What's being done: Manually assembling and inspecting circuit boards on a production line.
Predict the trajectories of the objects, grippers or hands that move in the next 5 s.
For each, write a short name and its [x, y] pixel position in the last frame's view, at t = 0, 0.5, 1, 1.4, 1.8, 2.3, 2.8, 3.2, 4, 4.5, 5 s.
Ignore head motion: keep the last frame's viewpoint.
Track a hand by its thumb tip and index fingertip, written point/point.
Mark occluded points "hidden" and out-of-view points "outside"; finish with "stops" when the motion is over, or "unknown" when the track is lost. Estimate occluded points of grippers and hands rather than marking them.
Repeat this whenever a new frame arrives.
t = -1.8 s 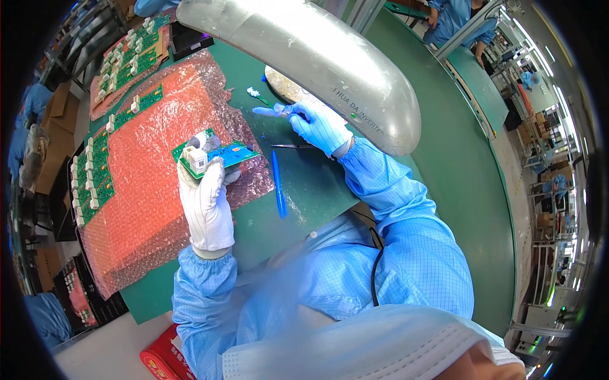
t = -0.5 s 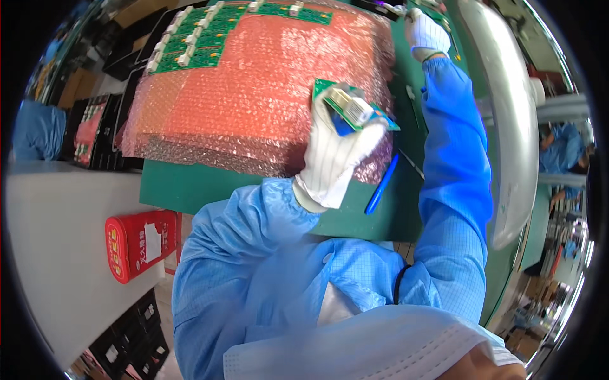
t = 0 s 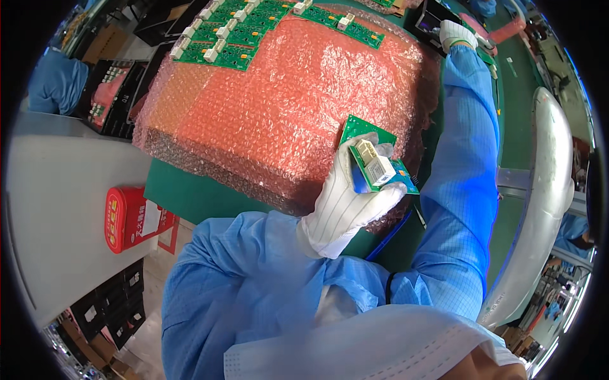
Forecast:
green circuit board with white connectors: [383, 171] [384, 161] [382, 155] [380, 156] [391, 173] [417, 186] [395, 170] [391, 173] [488, 296] [500, 273] [500, 274]
cloth-wrapped cleaning tool: [453, 44] [450, 37] [452, 48] [462, 76] [471, 118] [473, 192] [454, 192] [448, 193] hidden hidden hidden
left hand: [387, 197]/[401, 181] [387, 187]/[407, 174] [408, 191]/[367, 121] [401, 184]/[363, 124] [408, 203]/[386, 144] [426, 216]/[414, 158] [403, 189]/[393, 143] [398, 185]/[393, 146] [481, 312]/[490, 291] [499, 292]/[501, 265] [499, 293]/[501, 268]
right hand: [445, 34]/[445, 32] [461, 44]/[459, 42] [456, 46]/[458, 51] [454, 59]/[464, 64] [476, 142]/[479, 134] [465, 221]/[469, 207] [461, 214]/[473, 194] [457, 213]/[457, 202] [482, 276]/[504, 260] [516, 281]/[537, 264] [507, 281]/[528, 260]

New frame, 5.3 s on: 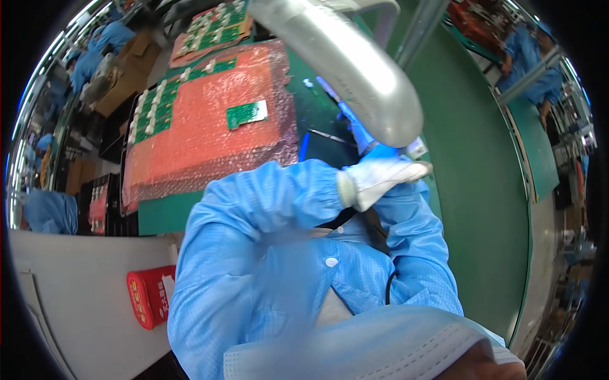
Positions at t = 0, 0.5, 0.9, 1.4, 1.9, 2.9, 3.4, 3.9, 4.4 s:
green circuit board with white connectors: [413, 153] [272, 110] [278, 123] [275, 121] [275, 123] [276, 125] [273, 123] [271, 118] [275, 123]
cloth-wrapped cleaning tool: [331, 93] [321, 84] [315, 116] [308, 126] [299, 124] [307, 125] [297, 124] stops
left hand: [415, 181]/[417, 162] [295, 121]/[272, 96] [300, 136]/[273, 111] [293, 129]/[289, 120] [287, 134]/[282, 124] [287, 131]/[284, 126] [286, 130]/[283, 128] [289, 115]/[284, 116] [288, 128]/[288, 125]
right hand: [358, 101]/[351, 71] [344, 93]/[336, 89] [333, 125]/[327, 112] [327, 136]/[317, 123] [318, 137]/[307, 123] [323, 137]/[312, 123] [315, 136]/[304, 123] stops

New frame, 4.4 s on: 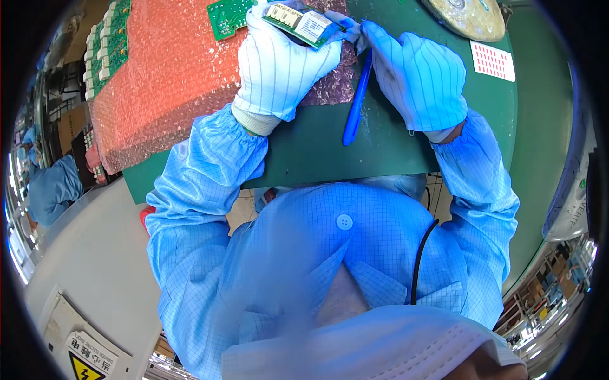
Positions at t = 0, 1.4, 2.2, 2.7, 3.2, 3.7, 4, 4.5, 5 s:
green circuit board with white connectors: [303, 24] [309, 32] [314, 34] [323, 42] [317, 41] [338, 45] [336, 45] stops
cloth-wrapped cleaning tool: [349, 27] [366, 22] [371, 25] [367, 31] [368, 34] [382, 23] [371, 35] [364, 33] [356, 29]
left hand: [330, 33]/[330, 28] [336, 43]/[322, 18] [338, 47]/[292, 2] [350, 44]/[288, 4] [351, 52]/[288, 6] [358, 69]/[310, 7] [372, 70]/outside [361, 69]/[317, 21] [366, 63]/[330, 10]
right hand: [377, 53]/[360, 27] [398, 49]/[380, 24] [403, 49]/[386, 24] [396, 55]/[382, 32] [402, 59]/[383, 36] [408, 53]/[400, 25] [407, 59]/[385, 36] [400, 60]/[377, 33] [399, 57]/[377, 34]

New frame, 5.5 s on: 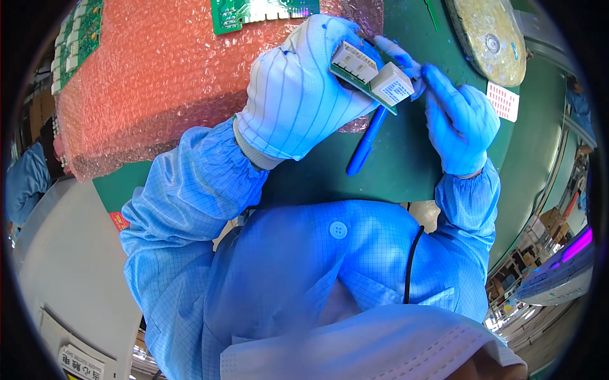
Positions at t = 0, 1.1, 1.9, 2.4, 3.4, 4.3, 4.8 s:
cloth-wrapped cleaning tool: [402, 58] [401, 49] [392, 53] [388, 48] [388, 48] [398, 57] [409, 51]
left hand: [392, 81]/[366, 15] [381, 105]/[357, 30] [389, 88]/[375, 31] [400, 105]/[384, 48] [384, 100]/[356, 43] [392, 98]/[365, 47] [370, 97]/[364, 38]
right hand: [426, 89]/[422, 67] [425, 82]/[417, 62] [424, 84]/[414, 59] [423, 80]/[409, 57] [424, 84]/[409, 60] [427, 84]/[422, 65] [431, 81]/[428, 60]

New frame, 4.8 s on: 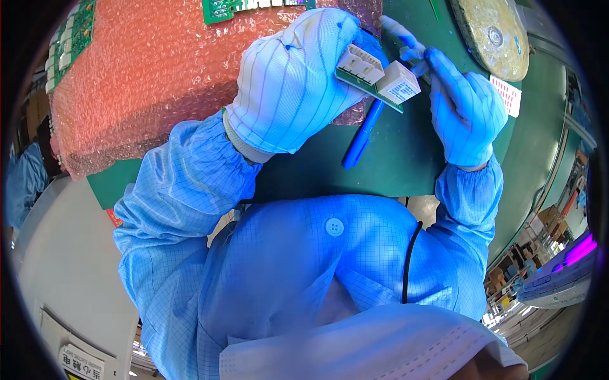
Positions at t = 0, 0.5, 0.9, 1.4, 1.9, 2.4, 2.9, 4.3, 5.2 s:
green circuit board with white connectors: [375, 71] [355, 35] outside outside [367, 2] [385, 19] [383, 16] [374, 24] [377, 39]
cloth-wrapped cleaning tool: [407, 41] [437, 16] [417, 7] [425, 12] [434, 21] [426, 50] [443, 53] [442, 65] [417, 58]
left hand: [366, 88]/[359, 26] [392, 86]/outside outside outside outside outside/[350, 3] outside outside/[362, 8] outside/[364, 20]
right hand: [431, 72]/[428, 50] [456, 60]/[460, 37] [440, 53]/[443, 25] [442, 58]/[440, 24] [456, 79]/[460, 41] [446, 90]/[457, 57] [449, 106]/[464, 75] [462, 98]/[469, 71] [448, 90]/[454, 65]

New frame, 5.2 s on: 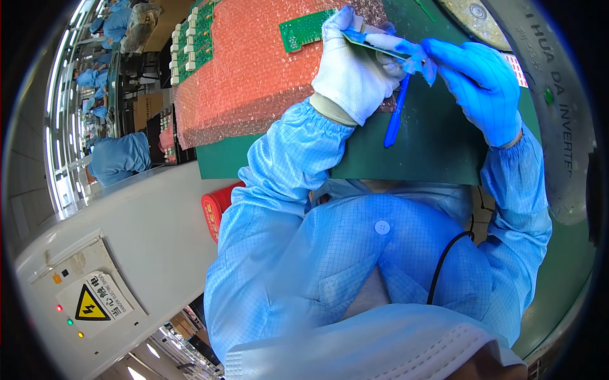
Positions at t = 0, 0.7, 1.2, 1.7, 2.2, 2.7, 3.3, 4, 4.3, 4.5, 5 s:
cloth-wrapped cleaning tool: [402, 47] [400, 49] [414, 45] [404, 53] [413, 44] [404, 52] [403, 50] [414, 42] [413, 44] [414, 48] [412, 50]
left hand: [340, 9]/[354, 34] [334, 10]/[373, 28] [341, 10]/[367, 30] [361, 14]/[369, 47] [343, 10]/[368, 31] [344, 8]/[372, 35] [354, 12]/[371, 32] [355, 12]/[382, 31] [355, 12]/[374, 33] [352, 12]/[370, 29] [347, 12]/[372, 35]
right hand: [441, 66]/[426, 41] [443, 68]/[428, 44] [445, 68]/[431, 42] [436, 67]/[425, 43] [451, 68]/[436, 41] [443, 70]/[428, 46] [443, 69]/[425, 44] [453, 66]/[438, 41] [452, 71]/[436, 47] [456, 68]/[439, 41] [458, 70]/[440, 47]

